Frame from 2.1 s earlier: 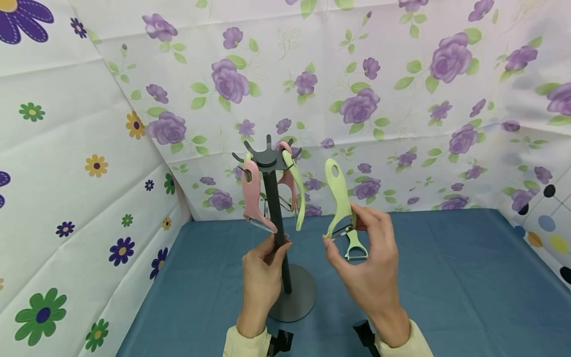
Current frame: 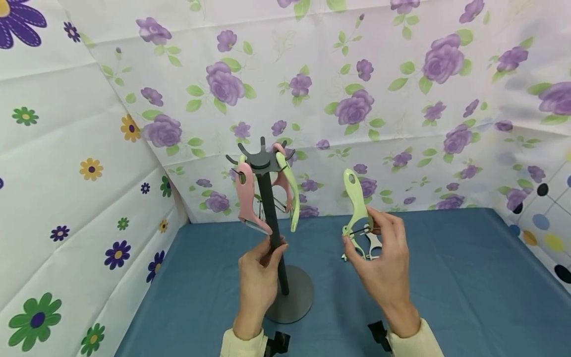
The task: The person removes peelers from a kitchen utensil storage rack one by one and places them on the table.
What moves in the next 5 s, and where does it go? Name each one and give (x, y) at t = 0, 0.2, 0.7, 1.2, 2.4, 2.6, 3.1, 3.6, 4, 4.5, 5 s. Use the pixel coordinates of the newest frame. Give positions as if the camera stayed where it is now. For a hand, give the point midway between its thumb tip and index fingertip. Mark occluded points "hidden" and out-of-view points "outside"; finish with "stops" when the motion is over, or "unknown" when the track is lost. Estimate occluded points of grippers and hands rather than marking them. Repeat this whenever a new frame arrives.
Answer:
light green peeler: (358, 202) (361, 203) (365, 205) (373, 204) (378, 206) (380, 206) (382, 206) (386, 206) (389, 206) (391, 208) (394, 213)
right hand: (350, 222) (354, 223) (358, 223) (364, 222) (371, 222) (372, 223) (376, 223) (380, 222) (383, 221) (385, 222) (389, 226)

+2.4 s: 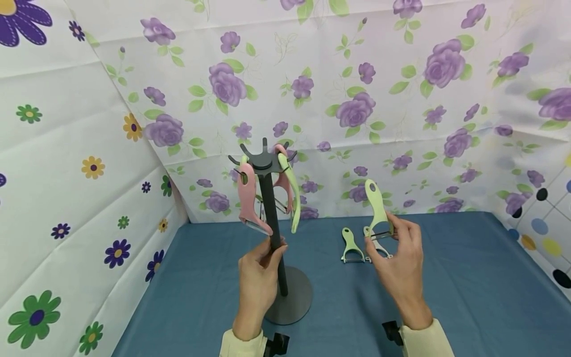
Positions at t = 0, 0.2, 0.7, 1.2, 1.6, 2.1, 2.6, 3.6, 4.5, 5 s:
light green peeler: (378, 208) (380, 209) (382, 208) (386, 209) (389, 209) (391, 210) (394, 215) (396, 219) (399, 221) (402, 224)
right hand: (370, 225) (372, 225) (376, 225) (380, 225) (383, 223) (385, 224) (388, 228) (392, 232) (396, 233) (398, 235)

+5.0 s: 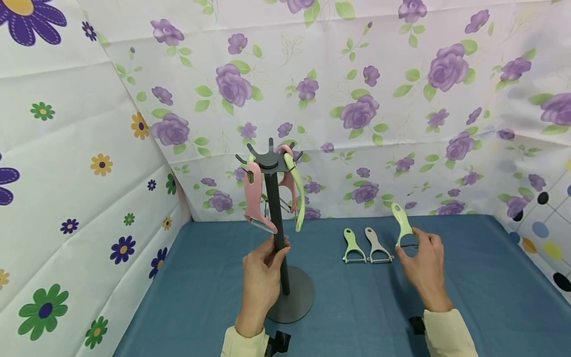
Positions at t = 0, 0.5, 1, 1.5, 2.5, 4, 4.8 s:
light green peeler: (404, 225) (405, 228) (408, 230) (407, 233) (406, 236) (403, 242) (402, 242)
right hand: (400, 236) (401, 239) (404, 242) (404, 244) (402, 246) (399, 250) (397, 250)

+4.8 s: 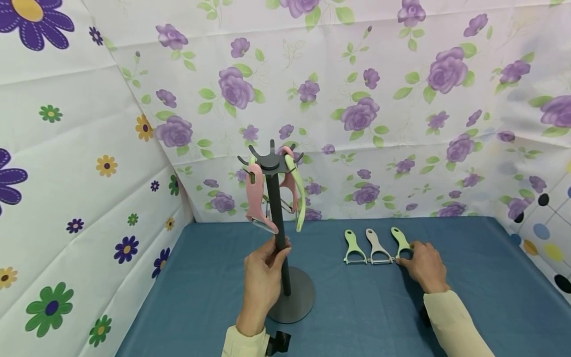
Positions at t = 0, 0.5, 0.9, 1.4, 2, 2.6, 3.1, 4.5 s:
right hand: (398, 252) (399, 252) (400, 253) (400, 252) (401, 249) (388, 237) (379, 231) (359, 226)

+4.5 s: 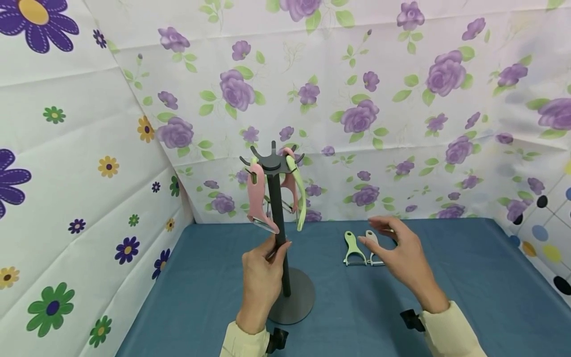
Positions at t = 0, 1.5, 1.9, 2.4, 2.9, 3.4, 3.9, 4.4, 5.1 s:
right hand: (359, 227) (345, 222) (340, 221) (335, 222) (325, 222) (321, 220) (315, 220) (309, 217) (298, 215)

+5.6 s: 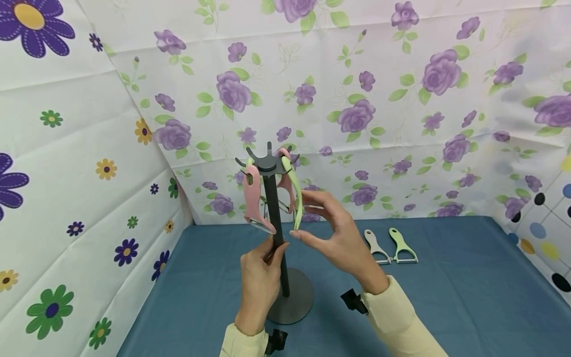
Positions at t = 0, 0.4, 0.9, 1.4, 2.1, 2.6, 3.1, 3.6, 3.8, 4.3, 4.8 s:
light green peeler: (298, 191) (299, 191) (303, 191) (309, 187) (313, 184) (317, 186) (323, 190) (328, 194) (331, 197) (339, 198) (346, 198)
right hand: (293, 213) (294, 212) (298, 211) (303, 208) (307, 206) (311, 209) (318, 211) (323, 215) (325, 215) (333, 216) (340, 216)

